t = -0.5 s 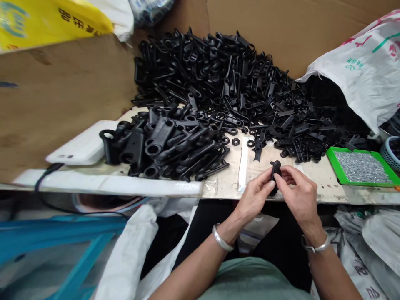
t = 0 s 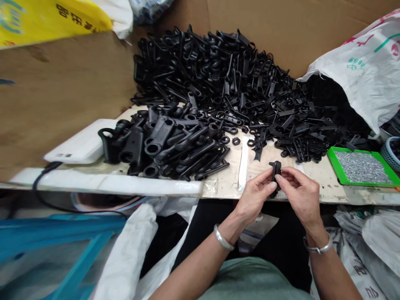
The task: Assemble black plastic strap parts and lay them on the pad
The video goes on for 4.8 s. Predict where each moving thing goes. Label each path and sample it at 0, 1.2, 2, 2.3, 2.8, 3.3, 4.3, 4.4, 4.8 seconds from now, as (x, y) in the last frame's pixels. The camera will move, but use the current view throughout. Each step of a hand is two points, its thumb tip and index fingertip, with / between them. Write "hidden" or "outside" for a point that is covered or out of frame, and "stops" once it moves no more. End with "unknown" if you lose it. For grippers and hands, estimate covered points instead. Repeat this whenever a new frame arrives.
black plastic arm with ring end: (275, 178) (274, 183) (281, 178) (280, 182) (277, 180) (281, 188) (282, 183) (282, 183) (279, 178)
left hand: (280, 184)/(279, 166) (279, 192)/(284, 177) (279, 190)/(287, 187) (273, 193)/(282, 192) (278, 187)/(281, 187) (285, 197)/(277, 207) (274, 189)/(284, 186) (273, 189)/(283, 185) (274, 184)/(276, 187)
right hand: (278, 176)/(279, 171) (279, 175)/(275, 173) (273, 183)/(274, 174) (271, 183)/(276, 182) (282, 175)/(277, 175) (287, 176)/(280, 186) (276, 185)/(276, 181) (275, 184)/(275, 181) (274, 181)/(272, 173)

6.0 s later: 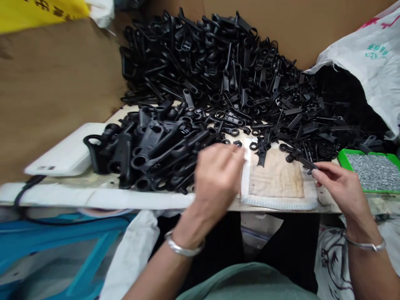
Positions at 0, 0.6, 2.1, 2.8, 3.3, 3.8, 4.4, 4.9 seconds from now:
black plastic arm with ring end: (301, 159) (245, 178) (245, 190) (251, 188) (256, 184) (257, 195) stops
flat black plastic cover strip: (262, 156) (262, 156) hidden (255, 188) hidden hidden hidden hidden
left hand: (243, 160)/(247, 153) (250, 182)/(251, 166) (241, 178)/(253, 177) (252, 184)/(260, 174) (257, 191)/(266, 179) (261, 196)/(270, 193) (262, 194)/(271, 191) (266, 200)/(270, 190)
right hand: (313, 171)/(311, 167) (262, 154)/(258, 147) (276, 162)/(274, 160) (255, 184)/(255, 177) (259, 184)/(261, 175) (261, 195)/(255, 171) (264, 204)/(257, 174) (262, 207)/(257, 177)

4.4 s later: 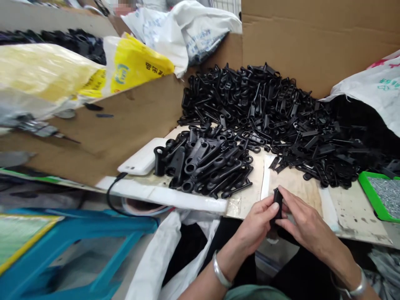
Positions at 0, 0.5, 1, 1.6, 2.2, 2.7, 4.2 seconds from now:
black plastic arm with ring end: (277, 204) (276, 206) (290, 213) (285, 204) (280, 195) (292, 201) (305, 216)
left hand: (283, 205)/(290, 204) (286, 212)/(289, 204) (289, 220)/(291, 227) (285, 210)/(290, 202) (292, 205)/(291, 201) (286, 212)/(300, 204) (315, 229)/(304, 239)
right hand: (283, 218)/(279, 187) (281, 220)/(277, 190) (285, 210)/(280, 205) (289, 204)/(285, 198) (291, 206)/(294, 194) (284, 204)/(288, 201) (302, 200)/(304, 211)

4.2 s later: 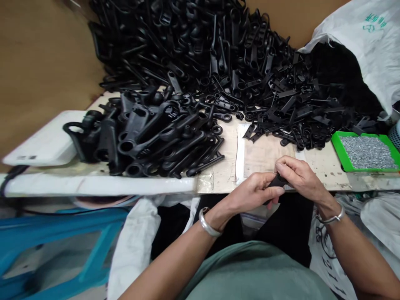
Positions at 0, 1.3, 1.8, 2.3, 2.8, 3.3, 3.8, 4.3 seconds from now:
black plastic arm with ring end: (277, 181) (280, 181) (279, 183) (276, 176) (289, 189) (294, 192) (279, 193) (269, 192)
left hand: (286, 190)/(276, 201) (273, 190)/(284, 178) (268, 190)/(276, 191) (269, 187)/(274, 188) (294, 186)/(278, 207) (299, 186)/(287, 211) (280, 176)/(289, 197) (269, 174)/(279, 193)
right hand: (275, 166)/(277, 176) (272, 185)/(273, 179) (269, 186)/(270, 178) (269, 180)/(270, 174) (345, 180)/(337, 175) (367, 178)/(361, 174) (354, 173)/(358, 177) unknown

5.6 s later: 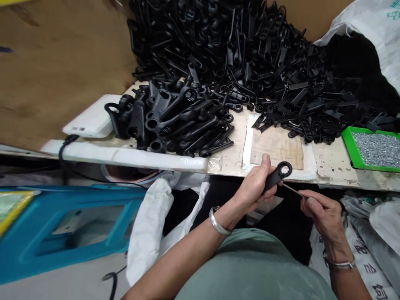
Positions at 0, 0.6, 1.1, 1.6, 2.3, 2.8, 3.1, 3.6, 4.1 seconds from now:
black plastic arm with ring end: (277, 176) (275, 174) (298, 180) (298, 201) (283, 206) (282, 193) (279, 179) (257, 174) (237, 166)
thin metal rod tool: (294, 190) (303, 148) (302, 146) (302, 146) (302, 146) (302, 146) (302, 146) hidden hidden
left hand: (267, 150)/(281, 186) (281, 163)/(280, 174) (300, 183)/(295, 183) (309, 204)/(297, 202) (292, 208)/(283, 210) (288, 189)/(286, 192) (290, 180)/(289, 177) (259, 175)/(265, 179) (233, 157)/(243, 160)
right hand: (309, 196)/(299, 192) (316, 158)/(310, 150) (300, 185)/(297, 181) (349, 191)/(345, 193) unknown

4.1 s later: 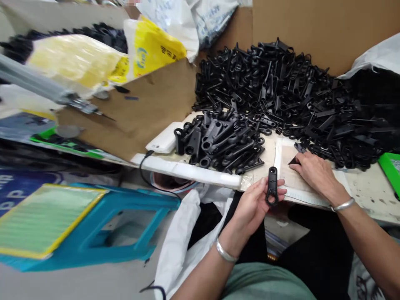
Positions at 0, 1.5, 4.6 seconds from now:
black plastic arm with ring end: (273, 186) (283, 188) hidden
flat black plastic cover strip: (294, 161) (296, 188) hidden
left hand: (269, 177)/(277, 181) (285, 185)/(288, 178) (317, 140)/(319, 146)
right hand: (294, 165)/(299, 163) (300, 194)/(296, 184) (355, 190)/(350, 187)

